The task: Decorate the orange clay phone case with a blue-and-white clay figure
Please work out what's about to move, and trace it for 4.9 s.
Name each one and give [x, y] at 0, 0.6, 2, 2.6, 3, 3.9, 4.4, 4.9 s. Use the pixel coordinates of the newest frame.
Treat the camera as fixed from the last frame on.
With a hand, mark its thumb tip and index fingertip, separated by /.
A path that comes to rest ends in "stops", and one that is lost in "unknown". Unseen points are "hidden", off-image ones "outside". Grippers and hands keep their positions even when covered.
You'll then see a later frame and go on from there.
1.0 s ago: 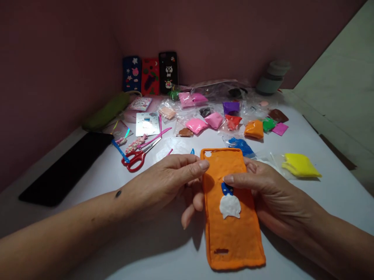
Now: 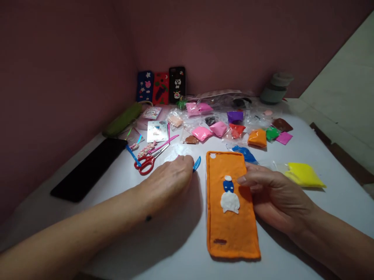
orange clay phone case: [230, 203] [233, 203] [233, 200] [232, 200] [232, 200] [233, 198] [229, 195] [226, 194]
blue plastic sculpting tool: [196, 166] [184, 145] [200, 194] [200, 198] [197, 187] [200, 169] [198, 177] [195, 170]
left hand: [188, 176]/[192, 173] [182, 158]/[184, 161] [206, 189]/[222, 190] [200, 194]/[221, 192] [206, 188]/[222, 191] [210, 172]/[213, 176] [209, 179]/[215, 187] [207, 173]/[208, 182]
right hand: [234, 179]/[230, 163] [232, 181]/[223, 165] [227, 176]/[221, 167] [228, 176]/[225, 165] [233, 178]/[238, 168] [232, 179]/[234, 167] [233, 177]/[244, 172] [233, 176]/[238, 167]

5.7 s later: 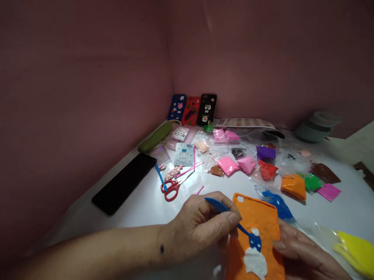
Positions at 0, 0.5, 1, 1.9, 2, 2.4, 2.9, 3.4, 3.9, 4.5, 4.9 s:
blue plastic sculpting tool: [228, 212] [228, 211] [230, 214] [231, 216] [233, 218] [233, 218] [233, 220] [232, 216] [232, 218] stops
left hand: [244, 216]/[240, 227] [240, 218]/[241, 236] [242, 220]/[246, 229] [242, 221]/[248, 230] [244, 224]/[249, 232] [245, 225]/[248, 234] [245, 225]/[246, 233] [240, 222]/[248, 230] [241, 222]/[248, 234] stops

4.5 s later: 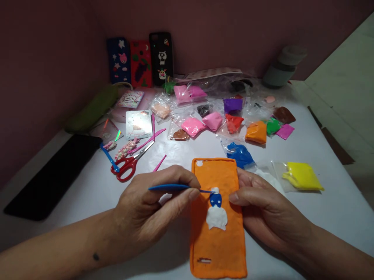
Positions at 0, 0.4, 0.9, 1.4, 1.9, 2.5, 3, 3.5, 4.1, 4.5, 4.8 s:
left hand: [191, 191]/[199, 198] [190, 189]/[197, 198] [192, 190]/[199, 197] [191, 191]/[199, 199] [192, 190]/[197, 196] [191, 189]/[201, 194] [194, 192]/[204, 193] [191, 191]/[201, 195] [193, 192]/[204, 194] stops
right hand: [226, 200]/[210, 168] [229, 202]/[212, 170] [229, 203]/[211, 169] [228, 201]/[211, 169] [228, 201]/[210, 168] [222, 186]/[211, 169] [224, 185]/[219, 172] stops

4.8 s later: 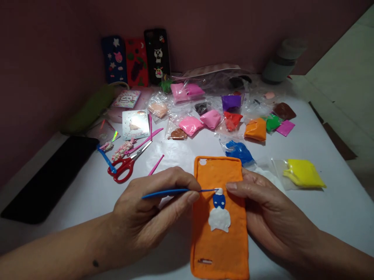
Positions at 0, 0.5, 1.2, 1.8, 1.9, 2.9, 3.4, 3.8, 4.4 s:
orange clay phone case: [219, 216] [219, 216] [220, 217] [225, 217] [225, 217] [222, 217] [229, 220] [223, 218] [223, 220]
blue plastic sculpting tool: [180, 191] [181, 191] [183, 191] [172, 181] [170, 180] [177, 185] [176, 188] [177, 189] [183, 190]
left hand: [191, 193]/[202, 196] [191, 195]/[202, 196] [195, 194]/[205, 196] [180, 182]/[191, 186] [180, 182]/[191, 186] [186, 189]/[197, 195] [186, 193]/[198, 198] [188, 193]/[202, 197] [194, 194]/[202, 201]
right hand: [222, 185]/[217, 174] [223, 185]/[218, 173] [224, 185]/[219, 172] [222, 193]/[212, 171] [223, 193]/[212, 171] [223, 190]/[215, 171] [224, 187]/[215, 166] [228, 183]/[219, 169] [223, 190]/[212, 171]

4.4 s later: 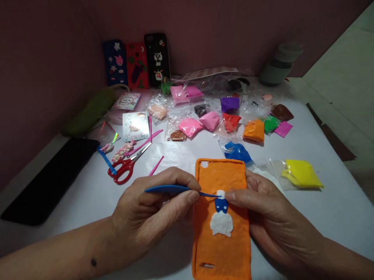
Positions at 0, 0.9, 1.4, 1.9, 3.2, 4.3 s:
blue plastic sculpting tool: [182, 191] [175, 185] [177, 186] [182, 186] [185, 185] [185, 187]
left hand: [194, 195]/[201, 201] [187, 188]/[195, 194] [189, 185]/[187, 193] [190, 187]/[190, 190] [196, 190]/[200, 194] [198, 192]/[203, 198]

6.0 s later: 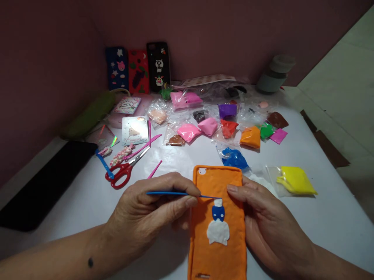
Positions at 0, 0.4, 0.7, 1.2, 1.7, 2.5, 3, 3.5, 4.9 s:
orange clay phone case: [218, 226] [218, 226] [219, 225] [218, 224] [218, 223] [218, 224] [218, 225] [219, 223] [210, 216]
blue plastic sculpting tool: [183, 194] [183, 197] [181, 193] [179, 194] [179, 197] [183, 197] [178, 190] [172, 193] [175, 227]
left hand: [195, 198]/[201, 205] [196, 201]/[202, 210] [193, 199]/[199, 205] [188, 198]/[196, 206] [191, 201]/[198, 206] [194, 202]/[203, 205] [191, 197]/[197, 200] [184, 197]/[191, 198] [190, 230]/[201, 233]
right hand: [227, 186]/[227, 177] [226, 185]/[224, 177] [227, 185]/[224, 169] [225, 191]/[217, 170] [226, 189]/[218, 163] [223, 201]/[216, 181] [219, 201]/[211, 181] [220, 196]/[215, 177] [223, 193]/[216, 173]

